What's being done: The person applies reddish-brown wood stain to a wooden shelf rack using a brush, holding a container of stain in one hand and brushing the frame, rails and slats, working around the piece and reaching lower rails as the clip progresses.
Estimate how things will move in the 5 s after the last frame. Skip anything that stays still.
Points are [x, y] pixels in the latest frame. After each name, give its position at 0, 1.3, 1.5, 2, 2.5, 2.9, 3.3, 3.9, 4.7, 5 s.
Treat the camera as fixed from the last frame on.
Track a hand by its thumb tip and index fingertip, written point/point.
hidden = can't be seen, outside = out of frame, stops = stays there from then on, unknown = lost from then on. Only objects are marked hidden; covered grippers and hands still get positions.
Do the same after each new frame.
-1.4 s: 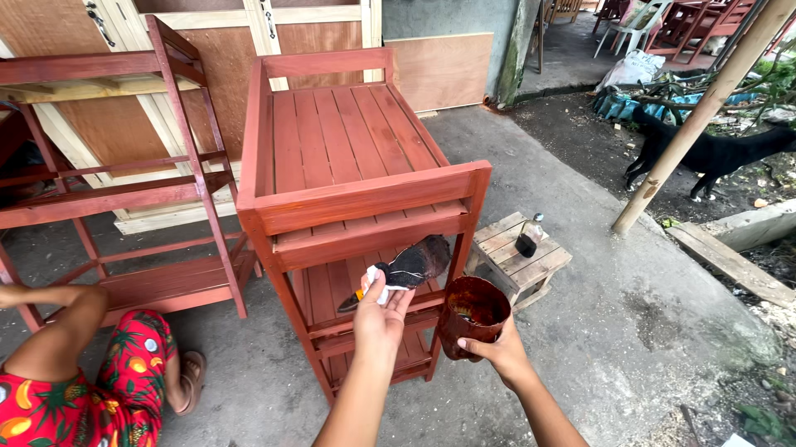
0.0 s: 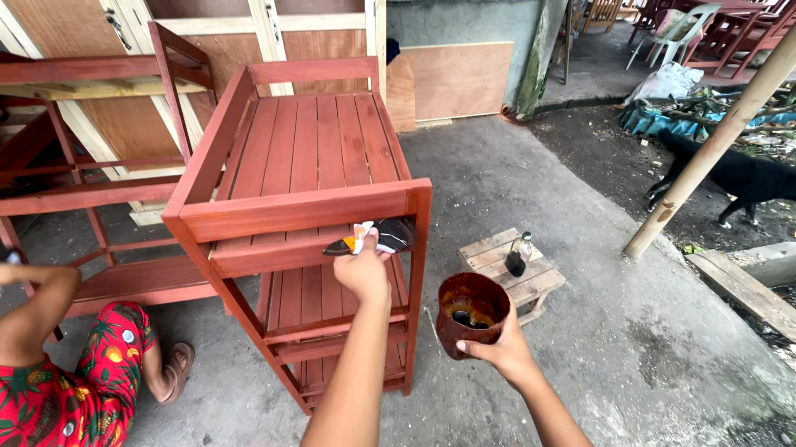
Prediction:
cloth-wrapped paintbrush: [371, 238] [378, 237] [375, 243] [378, 236] [349, 254] [414, 238] [415, 245] [275, 255] [406, 233] [321, 241]
cut plastic bottle stain container: [471, 315] [465, 320] [454, 312] [455, 300] [443, 300] [448, 300] [446, 295] [398, 299] [419, 302] [401, 297]
left hand: [374, 231]/[371, 230] [371, 225]/[371, 226] [362, 237]/[364, 234] [378, 228]/[374, 229] [353, 259]/[339, 252] [413, 243]/[418, 230] [419, 252]/[419, 236] [282, 261]/[276, 249] [412, 233]/[408, 226] [321, 241]/[318, 234]
right hand: [459, 345]/[488, 287] [447, 346]/[490, 295] [437, 339]/[478, 288] [437, 327]/[478, 277] [429, 324]/[459, 276] [439, 324]/[463, 279] [436, 318]/[455, 273] [392, 324]/[409, 277] [407, 323]/[423, 281] [394, 322]/[410, 275]

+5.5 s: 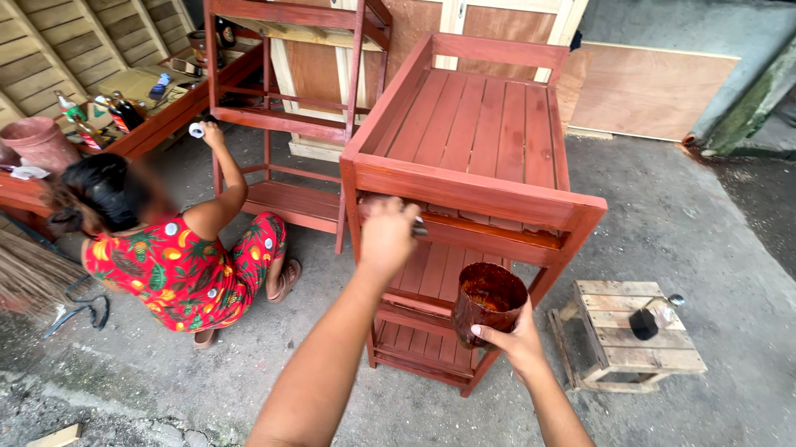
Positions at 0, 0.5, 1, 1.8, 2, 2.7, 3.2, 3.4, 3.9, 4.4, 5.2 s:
cloth-wrapped paintbrush: [396, 215] [386, 220] [380, 211] [565, 259] [552, 259] [446, 272] [555, 273] [510, 257] [336, 221] [486, 240] [349, 221]
cut plastic bottle stain container: [488, 304] [500, 306] [491, 302] [536, 340] [548, 345] [536, 352] [579, 348] [561, 340] [506, 321] [537, 330] [512, 330]
left hand: [407, 233]/[412, 213] [412, 245]/[409, 237] [408, 223]/[411, 216] [564, 262]/[572, 249] [549, 269]/[548, 256] [425, 279]/[429, 265] [550, 280]/[559, 264] [503, 265]/[509, 250] [342, 231]/[332, 217] [488, 257]/[494, 235] [354, 227]/[349, 214]
right hand: [475, 329]/[504, 284] [487, 331]/[516, 285] [479, 328]/[506, 281] [517, 359]/[546, 315] [532, 369]/[564, 328] [525, 379]/[554, 328] [567, 372]/[604, 327] [549, 363]/[583, 317] [494, 346]/[525, 297] [525, 355]/[558, 311] [501, 351]/[533, 307]

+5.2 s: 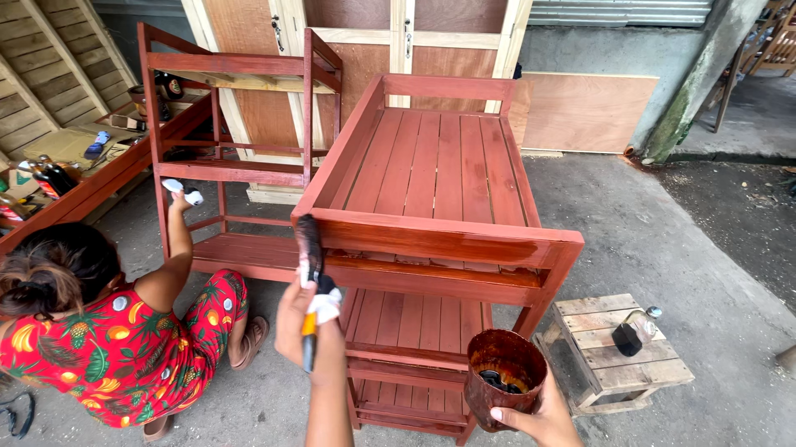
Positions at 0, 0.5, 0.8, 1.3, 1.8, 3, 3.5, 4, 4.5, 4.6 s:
cloth-wrapped paintbrush: [313, 288] [493, 292] [584, 311] [519, 309] [359, 290] [341, 278] [569, 308] [518, 350] [421, 329] [390, 327]
cut plastic bottle stain container: [504, 379] [570, 394] [599, 415] [572, 412] [510, 392] [535, 411] [577, 427] [586, 427] [545, 415] [528, 410]
left hand: [320, 295]/[312, 281] [511, 309]/[497, 286] [583, 330]/[593, 309] [515, 325]/[522, 305] [361, 302]/[354, 287] [351, 281]/[338, 271] [575, 328]/[578, 304] [523, 373]/[521, 348] [421, 334]/[417, 321] [391, 335]/[384, 322]
right hand: [496, 406]/[521, 348] [561, 423]/[588, 367] [589, 443]/[619, 392] [561, 438]/[590, 385] [499, 423]/[526, 364] [528, 436]/[549, 382] outside/[590, 395] [574, 444]/[595, 393] [540, 421]/[553, 378] [526, 417]/[538, 376]

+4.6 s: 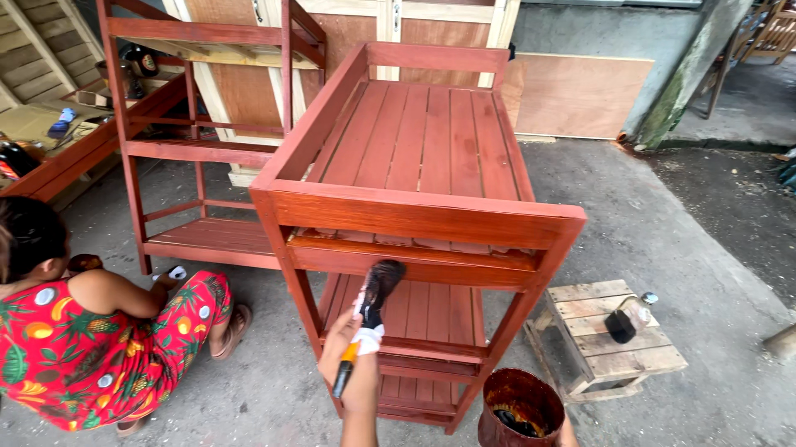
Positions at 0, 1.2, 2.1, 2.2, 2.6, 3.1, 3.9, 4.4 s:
cloth-wrapped paintbrush: [367, 323] [466, 328] [479, 346] [445, 341] [337, 329] [277, 364] [365, 392] [371, 395]
cut plastic bottle stain container: [520, 410] [553, 423] [552, 432] [540, 429] [480, 414] [460, 422] [490, 444] [469, 437]
left hand: [368, 331]/[361, 317] [483, 341]/[471, 319] [478, 350]/[478, 342] [446, 346]/[445, 336] [342, 337]/[332, 321] [281, 367]/[263, 354] [356, 399]/[357, 382] [368, 400]/[364, 384]
right hand: [518, 418]/[531, 372] [563, 409]/[557, 380] [573, 424]/[575, 394] [558, 422]/[560, 390] [466, 439]/[505, 384] outside/[479, 390] outside/[511, 415] outside/[488, 412]

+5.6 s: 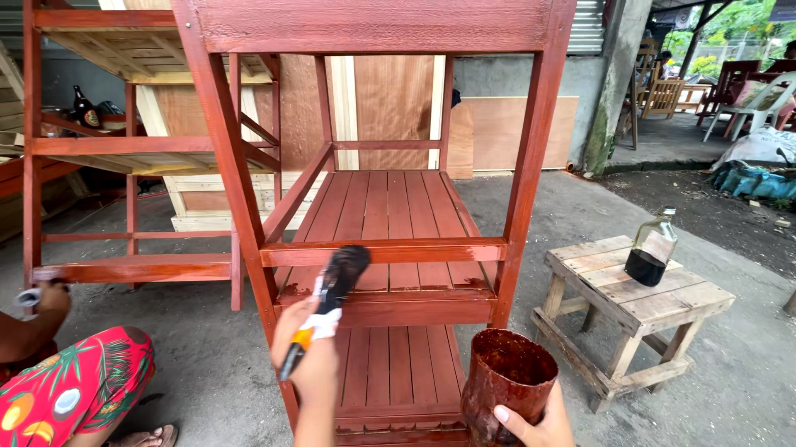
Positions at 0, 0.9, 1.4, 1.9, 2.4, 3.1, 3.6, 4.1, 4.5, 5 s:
cloth-wrapped paintbrush: [322, 308] [275, 316] [429, 298] [512, 310] [466, 318] [502, 315] [354, 303] [288, 311] [426, 311] [272, 340]
cut plastic bottle stain container: [507, 386] [463, 380] [520, 386] [581, 408] [605, 417] [605, 423] [538, 402] [496, 387] [506, 384] [506, 395]
left hand: [325, 315]/[317, 301] [291, 335]/[274, 306] [440, 314]/[430, 288] [514, 336]/[515, 306] [469, 336]/[463, 310] [501, 339]/[499, 306] [354, 314]/[347, 302] [296, 332]/[283, 310] [429, 328]/[425, 303] [283, 360]/[268, 332]
right hand: [499, 406]/[528, 352] [455, 404]/[474, 346] [513, 409]/[534, 351] [571, 429]/[599, 372] [598, 438]/[624, 383] [597, 441]/[623, 387] [530, 422]/[553, 366] [486, 405]/[511, 351] [494, 399]/[522, 349] [494, 410]/[517, 363]

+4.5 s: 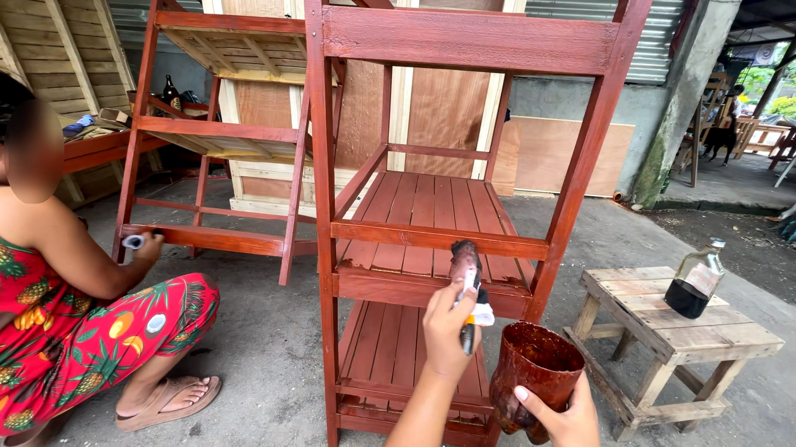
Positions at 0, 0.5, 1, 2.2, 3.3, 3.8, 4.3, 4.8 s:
cloth-wrapped paintbrush: [470, 296] [336, 299] [358, 323] [498, 277] [449, 285] [365, 268] [361, 263] [412, 263]
cut plastic bottle stain container: [535, 379] [534, 391] [534, 401] [592, 438] [492, 388] [506, 398] [510, 398] [535, 413]
left hand: [471, 311]/[470, 288] [342, 318]/[334, 290] [362, 337]/[354, 313] [508, 268]/[498, 266] [436, 287]/[438, 277] [390, 269]/[385, 263] [392, 267]/[384, 260] [408, 260]/[406, 253]
right hand: [522, 389]/[554, 350] [520, 402]/[547, 364] [517, 416]/[550, 373] [578, 446]/[612, 408] [481, 399]/[508, 360] [495, 407]/[521, 367] [498, 410]/[522, 369] [524, 427]/[551, 383]

